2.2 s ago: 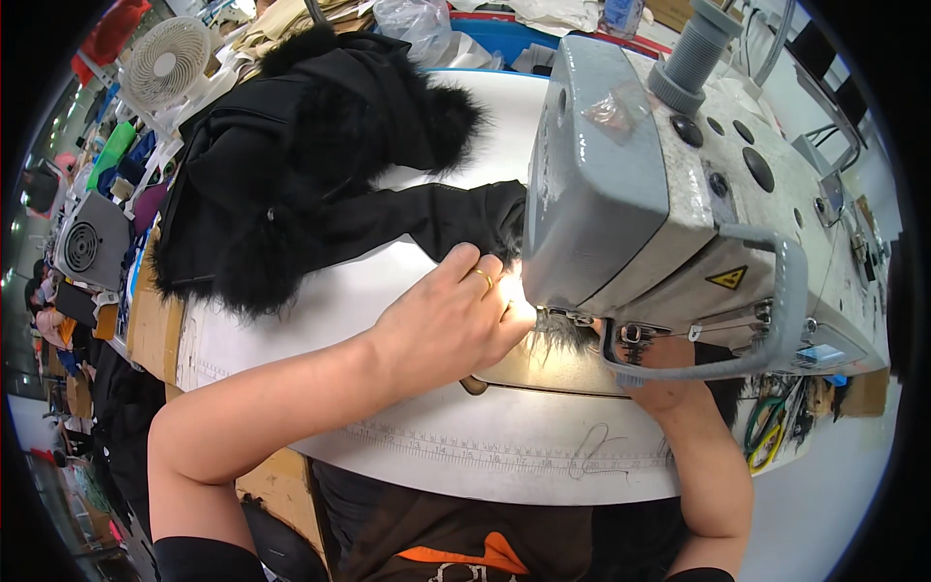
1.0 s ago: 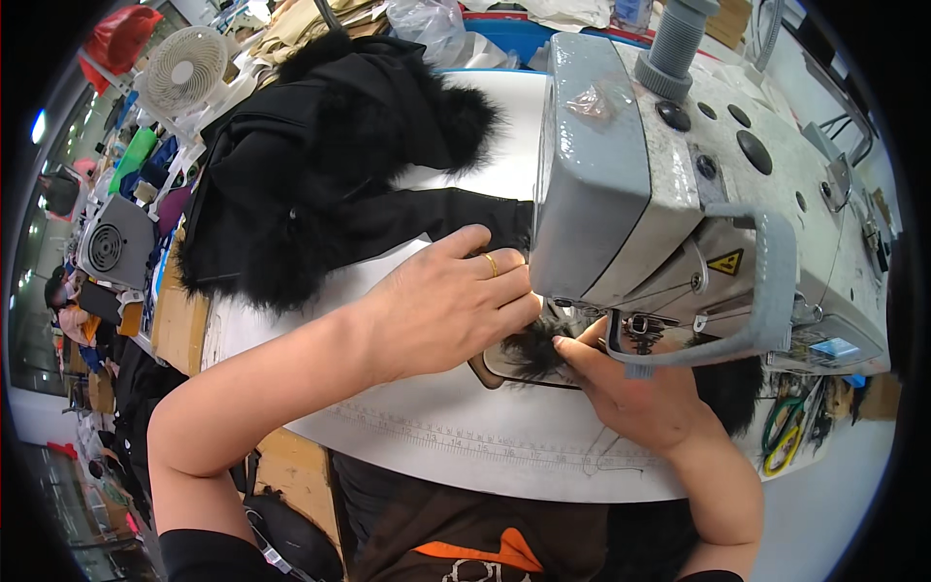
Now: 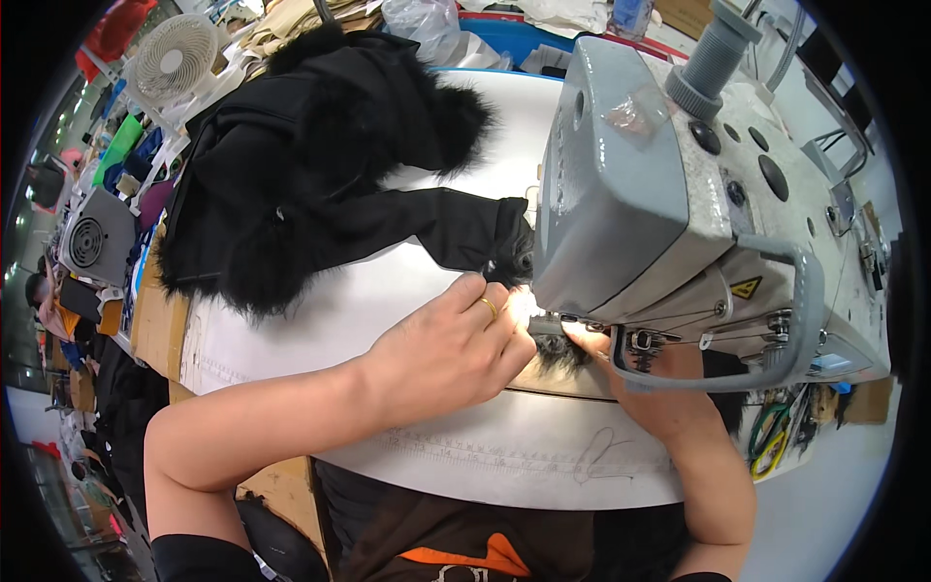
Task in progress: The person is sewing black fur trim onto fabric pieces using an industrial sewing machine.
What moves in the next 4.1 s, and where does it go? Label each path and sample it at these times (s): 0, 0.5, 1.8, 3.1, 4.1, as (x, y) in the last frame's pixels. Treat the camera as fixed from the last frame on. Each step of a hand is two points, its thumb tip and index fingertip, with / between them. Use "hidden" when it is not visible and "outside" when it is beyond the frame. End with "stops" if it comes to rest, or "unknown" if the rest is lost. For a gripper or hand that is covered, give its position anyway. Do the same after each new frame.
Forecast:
long black fabric piece with fur trim: (451, 227) (453, 219) (422, 195) (386, 417) (384, 413)
black fur ring: (727, 381) (727, 381) (727, 381) (727, 381) (605, 441)
left hand: (483, 351)/(487, 337) (497, 331)/(501, 326) (443, 273)/(449, 258) (378, 519)/(389, 517) (403, 503)/(405, 493)
right hand: (591, 355)/(593, 340) (613, 352)/(610, 324) (610, 343)/(607, 321) (432, 553)/(424, 543) (627, 467)/(633, 453)

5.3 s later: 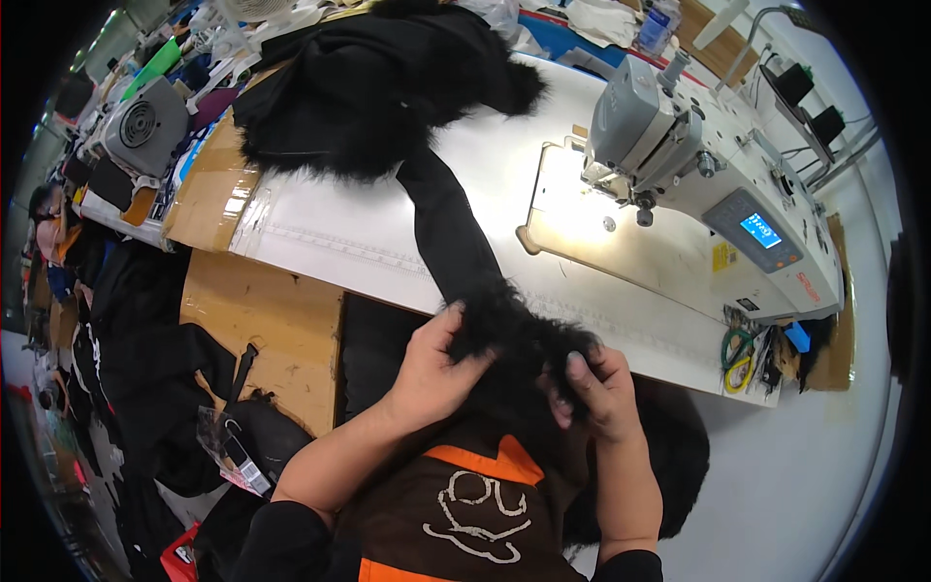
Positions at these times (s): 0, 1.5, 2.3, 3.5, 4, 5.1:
long black fabric piece with fur trim: (458, 255) (457, 268) (463, 269) (456, 325) (469, 325) (463, 270)
black fur ring: (564, 364) (589, 358) (544, 400) (622, 320) (581, 324) (539, 270)
left hand: (491, 346)/(495, 309) (505, 354)/(512, 327) (521, 352)/(525, 321) (503, 318)/(518, 311) (518, 322)/(512, 311) (490, 234)/(505, 222)
right hand: (581, 346)/(548, 357) (627, 382)/(590, 317) (538, 360)/(525, 348) (616, 318)/(602, 293) (572, 353)/(573, 340) (537, 345)/(536, 338)

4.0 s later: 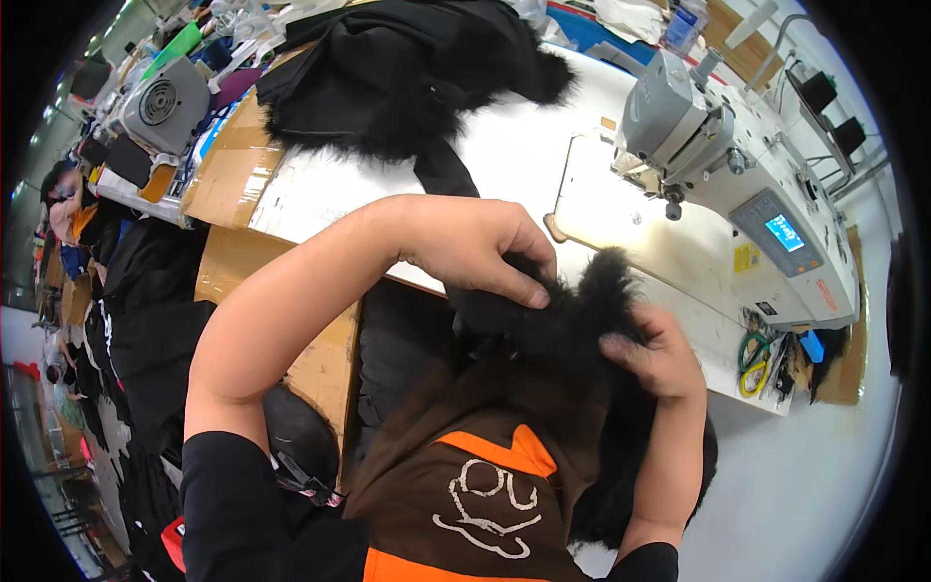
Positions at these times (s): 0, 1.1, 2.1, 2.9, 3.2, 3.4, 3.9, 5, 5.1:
long black fabric piece with fur trim: (492, 308) (487, 252) (481, 244) (484, 238) (489, 244) (489, 247) (487, 252) (461, 166) (462, 174)
black fur ring: (604, 313) (563, 257) (545, 206) (563, 232) (565, 233) (562, 232) (560, 238) (525, 203) (531, 210)
left hand: (542, 307)/(536, 296) (516, 218)/(531, 206) (529, 197)/(511, 198) (555, 203)/(515, 214) (553, 207)/(511, 214) (548, 219)/(508, 217) (532, 236)/(510, 225) (489, 243)/(497, 226) (502, 259)/(509, 242)
right hand: (594, 342)/(594, 329) (558, 333)/(557, 325) (554, 266)/(552, 247) (545, 255)/(547, 236) (546, 247)/(555, 232) (545, 247)/(559, 232) (554, 253)/(561, 240) (547, 233)/(535, 217) (557, 248)/(546, 232)

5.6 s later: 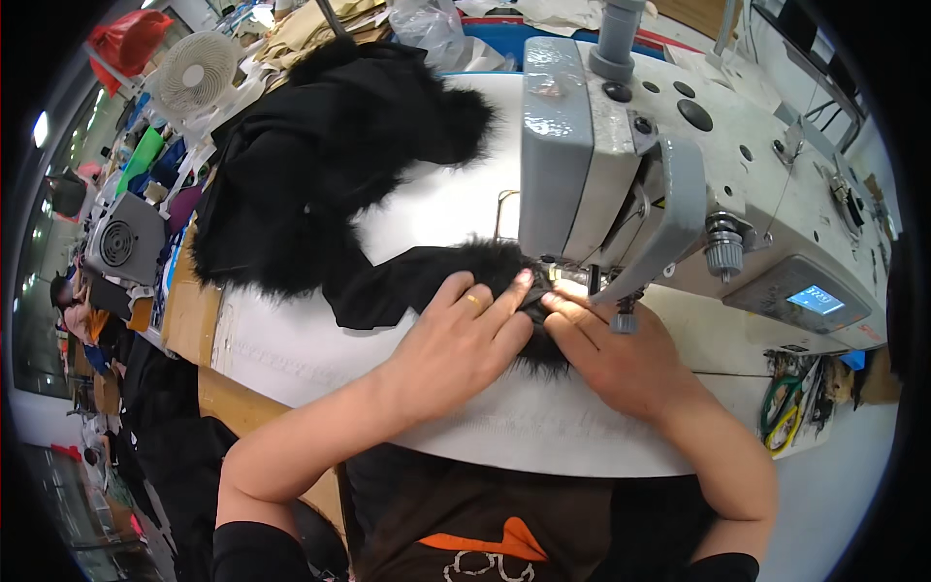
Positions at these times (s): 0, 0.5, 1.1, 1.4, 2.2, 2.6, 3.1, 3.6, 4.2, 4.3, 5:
long black fabric piece with fur trim: (415, 279) (446, 235) (451, 233) (448, 234) (445, 236) (451, 229) (456, 222) (454, 220) (440, 225) (435, 225) (412, 233)
black fur ring: (532, 313) (554, 309) (552, 311) (557, 307) (548, 303) (560, 302) (562, 296) (562, 293) (565, 296) (561, 297) (541, 340)
left hand: (503, 337)/(510, 322) (515, 315)/(526, 296) (514, 333)/(514, 315) (516, 325)/(516, 310) (509, 328)/(539, 296) (515, 316)/(541, 294) (507, 302)/(534, 289) (505, 302)/(531, 288) (511, 288)/(525, 273) (514, 289)/(527, 273) (501, 299)/(514, 296)
right hand: (577, 345)/(558, 324) (591, 333)/(582, 307) (590, 334)/(569, 304) (612, 334)/(576, 306) (617, 334)/(574, 306) (620, 329)/(582, 297) (626, 321)/(583, 297) (631, 317)/(585, 292) (624, 325)/(601, 305) (614, 331)/(595, 304) (582, 365)/(555, 329)

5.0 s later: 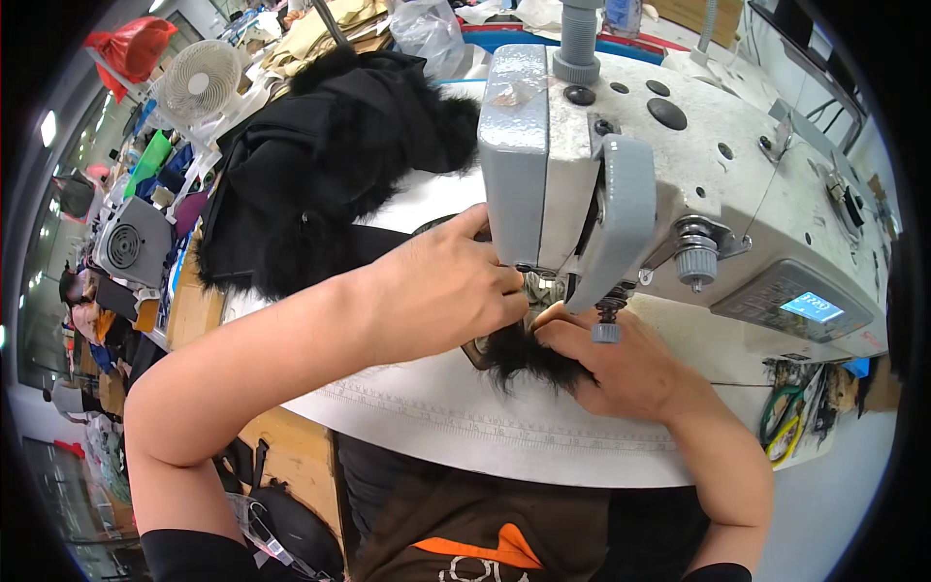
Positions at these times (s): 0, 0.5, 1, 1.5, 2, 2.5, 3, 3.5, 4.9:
long black fabric piece with fur trim: (400, 243) (380, 242) (417, 243) (429, 242) (432, 239) (424, 241) (420, 243) (417, 244) (438, 230)
black fur ring: (529, 349) (535, 313) (533, 324) (534, 328) (538, 320) (535, 334) (538, 333) (536, 330) (562, 341)
left hand: (488, 308)/(503, 304) (492, 277)/(499, 266) (489, 314)/(492, 299) (495, 316)/(499, 303) (489, 312)/(495, 299) (493, 340)/(498, 327) (493, 330)/(506, 309) (493, 320)/(492, 315) (511, 339)/(515, 321)
right hand: (573, 374)/(544, 338) (589, 340)/(575, 317) (570, 334)/(570, 320) (580, 344)/(564, 325) (563, 337)/(565, 316) (571, 348)/(557, 322) (583, 337)/(581, 321) (594, 330)/(606, 330) (580, 349)/(571, 326)

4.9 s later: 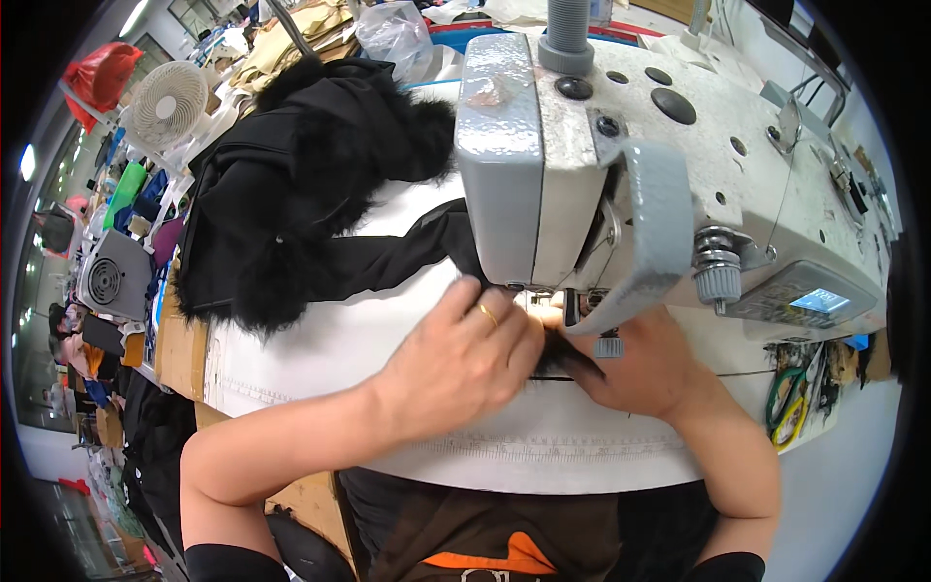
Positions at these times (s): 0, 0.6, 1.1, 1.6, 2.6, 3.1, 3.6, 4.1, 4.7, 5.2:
long black fabric piece with fur trim: (422, 244) (401, 259) (389, 262) (399, 260) (389, 261) (391, 262) (393, 262) (415, 254) (431, 247) (431, 246)
black fur ring: (560, 349) (522, 372) (528, 353) (528, 357) (529, 359) (534, 360) (547, 356) (548, 333) (555, 331) (553, 324)
left hand: (507, 352)/(510, 333) (480, 345)/(488, 337) (471, 331)/(482, 311) (479, 340)/(488, 324) (473, 336)/(478, 314) (474, 345)/(485, 326) (484, 345)/(482, 340) (496, 336)/(493, 332) (508, 332)/(507, 314) (505, 333)/(505, 316)
right hand: (578, 354)/(568, 332) (565, 370)/(546, 362) (570, 350)/(560, 337) (574, 356)/(560, 343) (581, 359)/(543, 330) (586, 364)/(550, 328) (583, 350)/(568, 321) (594, 339)/(583, 319) (599, 331)/(593, 313) (607, 341)/(597, 311)

